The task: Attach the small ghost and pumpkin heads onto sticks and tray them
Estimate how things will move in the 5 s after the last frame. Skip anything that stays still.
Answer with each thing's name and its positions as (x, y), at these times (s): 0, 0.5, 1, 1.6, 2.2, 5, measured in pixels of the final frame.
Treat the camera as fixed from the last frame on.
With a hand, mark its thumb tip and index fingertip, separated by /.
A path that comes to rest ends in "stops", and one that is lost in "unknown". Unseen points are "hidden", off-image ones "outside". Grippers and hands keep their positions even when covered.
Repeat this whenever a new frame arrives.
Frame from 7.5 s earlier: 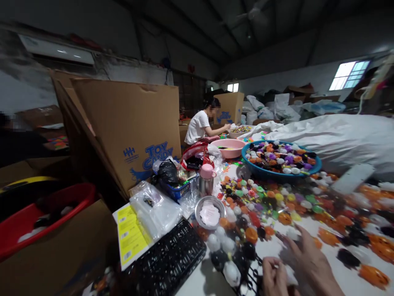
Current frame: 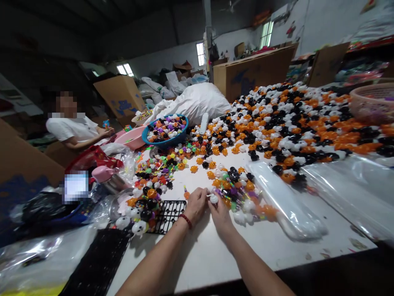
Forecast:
stick with white ghost head: (214, 199) (209, 199) (209, 216) (211, 233) (206, 232) hidden
orange pumpkin head: (194, 169) (197, 170) (187, 214) (191, 242) (195, 242) hidden
left hand: (206, 189)/(209, 195) (200, 169)/(197, 167) (186, 200)/(189, 208) (195, 220)/(197, 231) (195, 220)/(202, 234) (212, 168)/(211, 162)
right hand: (208, 201)/(212, 190) (204, 202)/(205, 198) (202, 216)/(202, 212) (203, 242)/(209, 242) (201, 239)/(208, 242) unknown

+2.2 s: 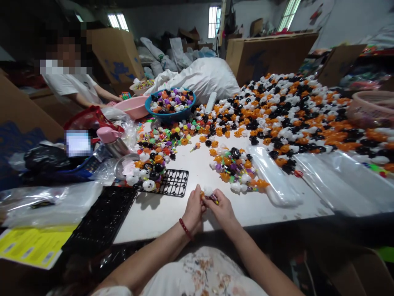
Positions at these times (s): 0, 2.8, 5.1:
stick with white ghost head: (208, 192) hidden (231, 174)
orange pumpkin head: (203, 195) hidden (226, 170)
left hand: (201, 182)/(203, 194) (214, 145)/(214, 140) unknown

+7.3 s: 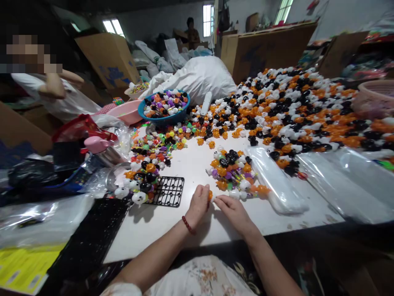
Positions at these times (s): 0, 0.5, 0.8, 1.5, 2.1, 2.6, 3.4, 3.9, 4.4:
stick with white ghost head: (215, 199) (212, 193) (212, 185) (213, 197) (210, 203) (213, 209) (214, 210) (212, 214) (210, 205)
orange pumpkin head: (210, 195) (206, 190) (203, 184) (200, 197) (197, 202) (203, 209) (206, 204) (207, 208) (206, 201)
left hand: (208, 184)/(207, 193) (205, 179)/(204, 188) (201, 177)/(201, 182) (211, 197)/(210, 196) (207, 200)/(205, 201) (211, 202)/(207, 207) (208, 191)/(206, 202) (207, 194)/(208, 207) (205, 189)/(206, 201)
right hand: (215, 198)/(214, 206) (213, 193)/(213, 204) (216, 189)/(212, 186) (218, 196)/(212, 185) (218, 205)/(209, 197) (212, 212)/(208, 204) (214, 210)/(211, 210) (212, 213)/(213, 216) (211, 208)/(209, 208)

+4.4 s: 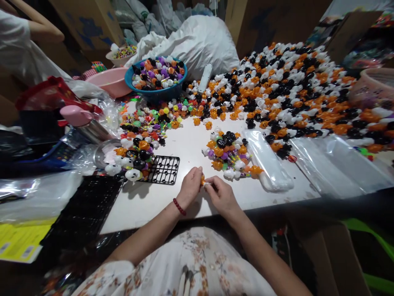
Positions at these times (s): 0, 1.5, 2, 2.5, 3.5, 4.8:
stick with white ghost head: (206, 183) (209, 160) hidden hidden hidden hidden
orange pumpkin head: (203, 179) (202, 157) hidden hidden hidden hidden
stick with green ball: hidden hidden hidden hidden (202, 124) (192, 152)
left hand: (202, 169)/(202, 179) (196, 169)/(199, 172) (196, 159)/(198, 160) (198, 155)/(200, 156) (193, 154)/(195, 160) (181, 144)/(189, 152)
right hand: (208, 186)/(205, 186) (211, 166)/(207, 160) (194, 135)/(193, 128) (164, 131)/(162, 127) (201, 126)/(202, 124) (197, 150)/(200, 151)

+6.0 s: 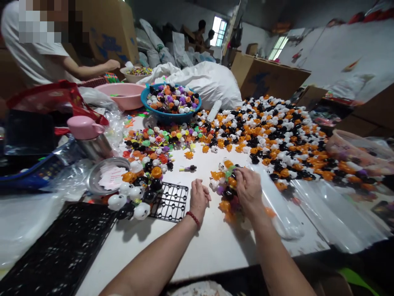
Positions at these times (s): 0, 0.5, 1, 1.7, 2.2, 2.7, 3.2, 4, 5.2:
yellow stick with black ball: (191, 169) (185, 164) (193, 168) (221, 185) (221, 186) (217, 190) (215, 189) (218, 187) hidden
right hand: (233, 173)/(230, 169) (187, 164)/(185, 162) (191, 170)/(189, 169) (224, 183)/(223, 181) (222, 184)/(222, 184) (212, 188)/(214, 188) (218, 189)/(219, 189) (224, 185)/(222, 187) (176, 167)/(178, 164)

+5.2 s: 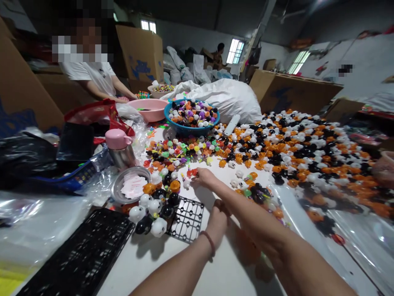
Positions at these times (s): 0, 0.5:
stick with red ball: (193, 173) (215, 167)
right hand: (192, 179)/(194, 176) (214, 175)/(214, 173)

